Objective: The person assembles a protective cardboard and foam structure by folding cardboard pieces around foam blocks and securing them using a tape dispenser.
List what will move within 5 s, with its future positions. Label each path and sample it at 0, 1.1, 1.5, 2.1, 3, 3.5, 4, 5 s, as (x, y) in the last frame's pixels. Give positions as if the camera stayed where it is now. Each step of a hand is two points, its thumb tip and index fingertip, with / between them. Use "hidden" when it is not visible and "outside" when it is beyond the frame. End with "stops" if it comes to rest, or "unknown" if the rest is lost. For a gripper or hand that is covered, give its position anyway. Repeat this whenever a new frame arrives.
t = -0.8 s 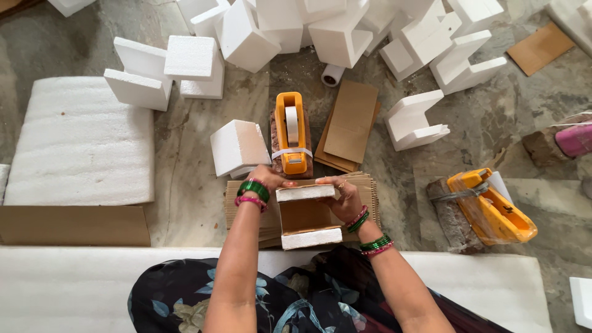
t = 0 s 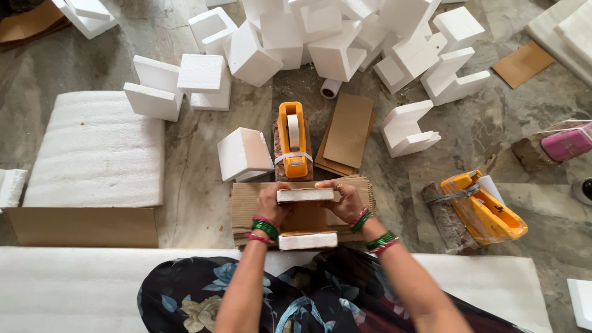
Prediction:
U-shaped white foam block with folded cardboard: (307, 217) (304, 207) (299, 210) (299, 206) (296, 209) (300, 209) (306, 227) (315, 233)
left hand: (294, 204)/(288, 187) (291, 207)/(285, 178) (297, 159)/(290, 158) (310, 200)/(311, 201) (304, 205)/(302, 199) (309, 206)/(310, 200) (296, 176)/(286, 184) (285, 208)/(273, 197)
right hand: (318, 204)/(317, 185) (314, 197)/(318, 176) (318, 198)/(312, 184) (315, 197)/(312, 183) (315, 200)/(311, 185) (319, 199)/(312, 185) (320, 212)/(309, 198) (331, 222)/(321, 204)

